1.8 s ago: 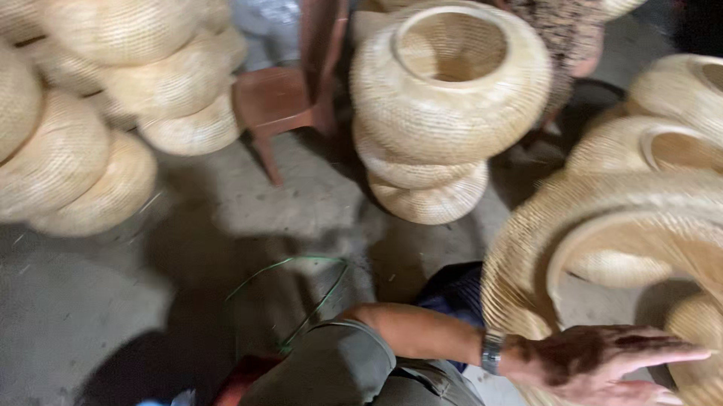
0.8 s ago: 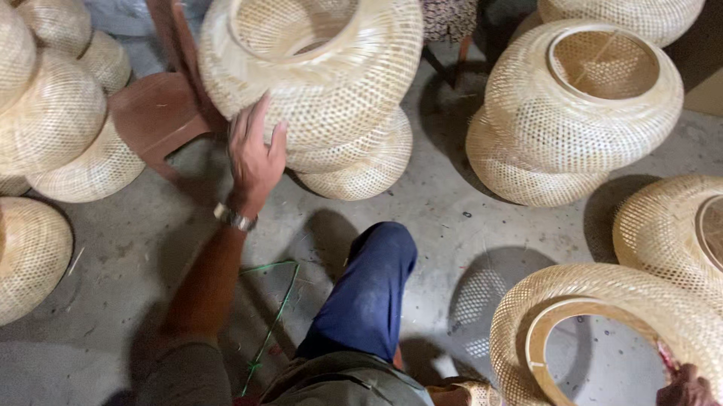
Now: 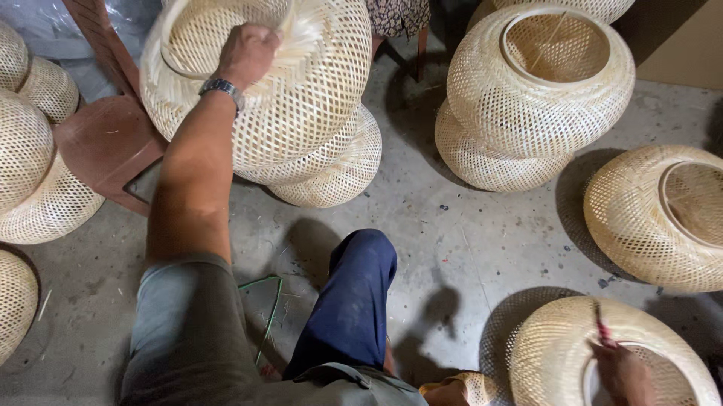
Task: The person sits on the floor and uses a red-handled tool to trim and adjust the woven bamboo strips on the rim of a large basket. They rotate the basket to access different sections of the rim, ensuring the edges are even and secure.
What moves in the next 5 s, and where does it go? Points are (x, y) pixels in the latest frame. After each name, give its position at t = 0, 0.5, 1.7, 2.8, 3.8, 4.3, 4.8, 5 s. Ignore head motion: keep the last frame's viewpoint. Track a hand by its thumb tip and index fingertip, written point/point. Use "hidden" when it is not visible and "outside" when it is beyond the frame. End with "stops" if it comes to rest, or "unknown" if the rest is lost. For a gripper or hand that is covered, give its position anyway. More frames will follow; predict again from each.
large woven bamboo basket: (258, 70) (379, 174) (519, 291) (506, 297) (495, 282) (497, 285) (500, 295) (498, 292)
round woven bamboo basket: (616, 367) outside stops
red-handled trimming tool: (604, 333) (535, 311) outside outside outside outside (529, 404) (531, 401)
left hand: (279, 32)/(270, 47) (318, 93)/(304, 128) (511, 179)/(514, 187) (437, 244)/(446, 251) (440, 252)/(442, 261) (451, 272)/(453, 274) (452, 276)/(448, 286) (453, 275)/(449, 284)
right hand: (578, 348)/(582, 344) (523, 312)/(496, 277) outside/(530, 403) outside/(573, 392) (518, 385)/(546, 366) outside/(463, 380) (515, 393)/(579, 391) (517, 392)/(581, 388)

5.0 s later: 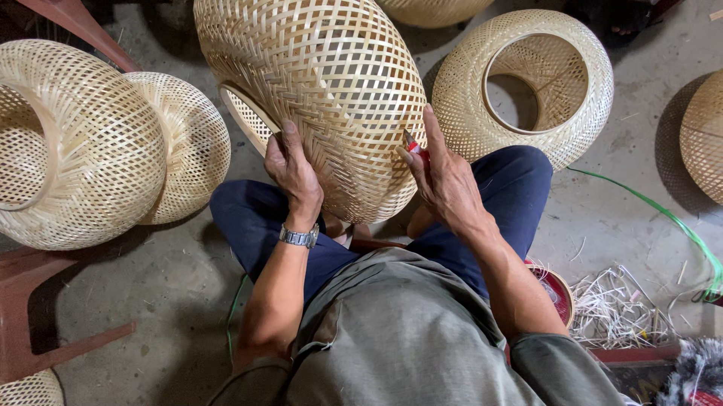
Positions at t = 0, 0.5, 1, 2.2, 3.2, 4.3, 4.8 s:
large woven bamboo basket: (311, 99) (309, 101) (310, 98) (343, 108) (355, 101) (380, 109) (349, 101)
red-handled trimming tool: (418, 151) (436, 175) (453, 197) (427, 164) (436, 155) (504, 166) (505, 99)
left hand: (286, 127)/(301, 139) (293, 134)/(305, 136) (278, 123)/(287, 127) (275, 104)/(298, 96) (307, 129)/(318, 147) (344, 166)/(353, 180) (334, 83)/(347, 88)
right hand: (406, 156)/(433, 106) (387, 169)/(382, 134) (444, 162)/(442, 151) (389, 164)/(405, 149) (400, 147)/(415, 117) (513, 105)/(485, 106) (490, 71)/(473, 77)

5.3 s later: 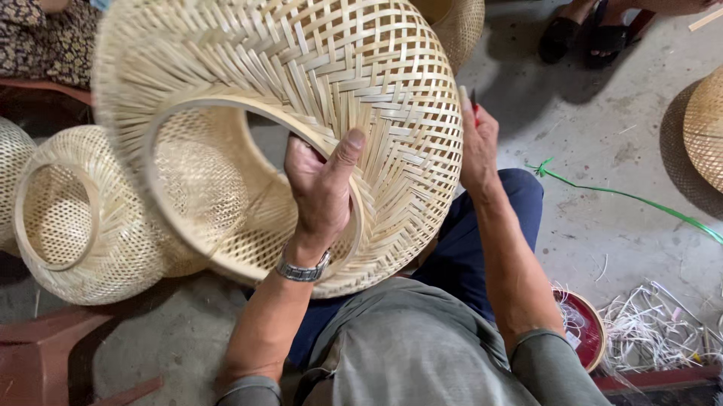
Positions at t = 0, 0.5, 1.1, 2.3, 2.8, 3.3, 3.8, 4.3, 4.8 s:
large woven bamboo basket: (280, 130) (214, 142) (200, 158) (207, 158) (183, 164) (191, 169) (178, 166) (186, 162) (187, 164)
red-handled trimming tool: (474, 113) (427, 108) (453, 202) (394, 214) (378, 177) (404, 187) (405, 167) (423, 177) (364, 183)
left hand: (350, 137)/(338, 140) (287, 163)/(265, 138) (269, 167)/(252, 144) (312, 184)/(297, 175) (332, 169)/(313, 157) (334, 167)/(315, 148) (306, 169)/(291, 158) (283, 164)/(279, 154) (295, 162)/(295, 161)
right hand: (464, 96)/(441, 113) (410, 89)/(392, 106) (400, 188)/(407, 165) (383, 220)/(382, 153) (363, 186)/(367, 127) (373, 179)/(357, 143) (398, 172)/(393, 138) (417, 184)/(426, 139) (356, 195)/(355, 133)

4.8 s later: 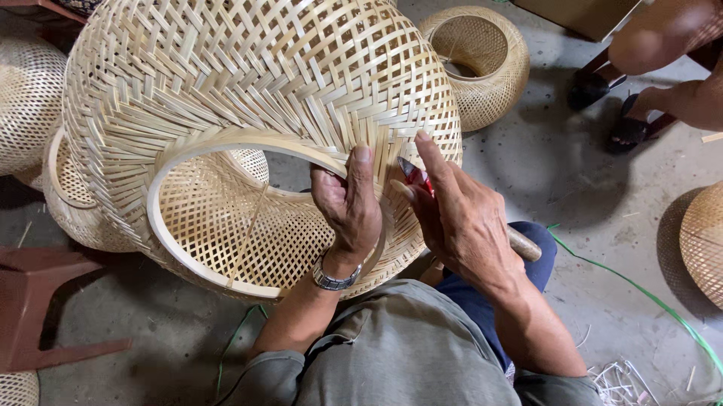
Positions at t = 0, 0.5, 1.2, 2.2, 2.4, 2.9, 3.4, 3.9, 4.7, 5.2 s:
large woven bamboo basket: (262, 135) (304, 143) (326, 139) (332, 125) (333, 119) (275, 133) (265, 135) (242, 135) (239, 137) (243, 141)
red-handled trimming tool: (423, 183) (489, 179) (476, 184) (480, 204) (475, 195) (449, 195) (449, 191) (459, 209) (430, 197) (438, 185)
left hand: (360, 153)/(356, 154) (370, 153)/(370, 163) (373, 141)/(333, 110) (367, 103)/(375, 87) (359, 99)/(370, 86) (318, 118)/(315, 105) (334, 132)/(308, 95) (276, 107)/(240, 77) (274, 125)/(241, 95) (298, 139)/(276, 108)
right hand: (409, 194)/(428, 135) (474, 184)/(472, 136) (457, 191)/(464, 133) (477, 197)/(468, 183) (455, 192)/(457, 166) (428, 198)/(429, 160) (424, 201)/(429, 145) (428, 199)/(433, 179) (394, 184)/(398, 164) (402, 185)/(430, 128)

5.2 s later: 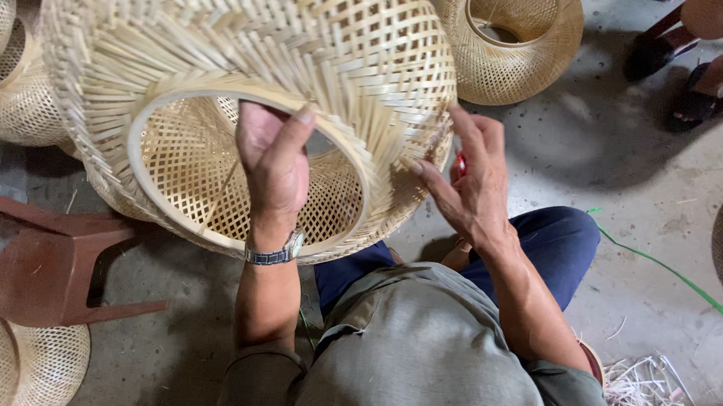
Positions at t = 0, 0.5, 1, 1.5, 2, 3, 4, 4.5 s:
large woven bamboo basket: (251, 113) (310, 108) (325, 107) (340, 103) (351, 102) (307, 123) (282, 96) (280, 100)
red-handled trimming tool: (460, 168) (475, 176) (479, 179) (487, 178) (486, 177) (476, 175) (469, 186) (459, 190)
left hand: (307, 112)/(285, 77) (345, 122)/(342, 100) (383, 140)/(376, 111) (416, 152)/(383, 108) (430, 234)/(407, 186) (414, 225)/(407, 214) (315, 82)/(328, 90) (304, 103)/(314, 113)
right hand: (420, 167)/(454, 104) (447, 188)/(467, 115) (457, 191)/(472, 129) (465, 186)/(477, 138) (468, 184)/(475, 142) (462, 179)/(455, 154) (434, 199)/(469, 132) (429, 203)/(458, 137)

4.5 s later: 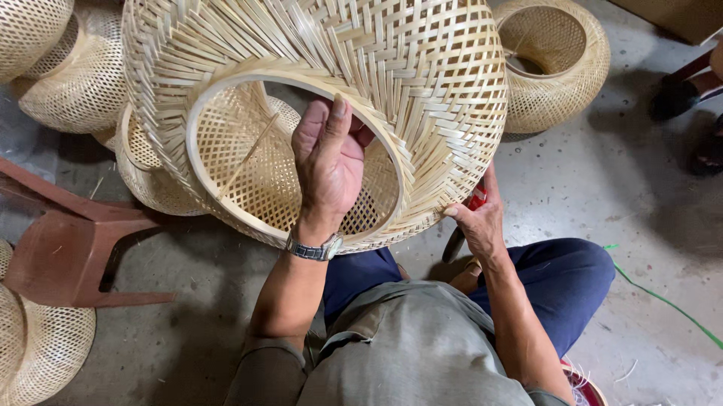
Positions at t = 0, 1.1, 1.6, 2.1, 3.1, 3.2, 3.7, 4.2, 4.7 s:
large woven bamboo basket: (314, 101) (308, 111) (307, 113) (295, 116) (292, 115) (292, 116) (297, 117) stops
red-handled trimming tool: (476, 200) (483, 189) (493, 197) (477, 200) (461, 193) (469, 197) (477, 219) (478, 208) (479, 187)
left hand: (337, 103)/(345, 113) (351, 115)/(302, 69) (357, 106)/(299, 62) (358, 109)/(303, 74) (373, 127)/(309, 92) (374, 127)/(312, 92) (349, 121)/(289, 82) (345, 121)/(280, 79) (320, 96)/(255, 59)
right hand: (446, 210)/(478, 150) (433, 199)/(486, 124) (463, 182)/(487, 146) (438, 195)/(449, 158) (425, 178)/(438, 154) (424, 176)/(444, 152) (433, 198)/(449, 179) (437, 183)/(466, 148) (439, 175)/(466, 126)

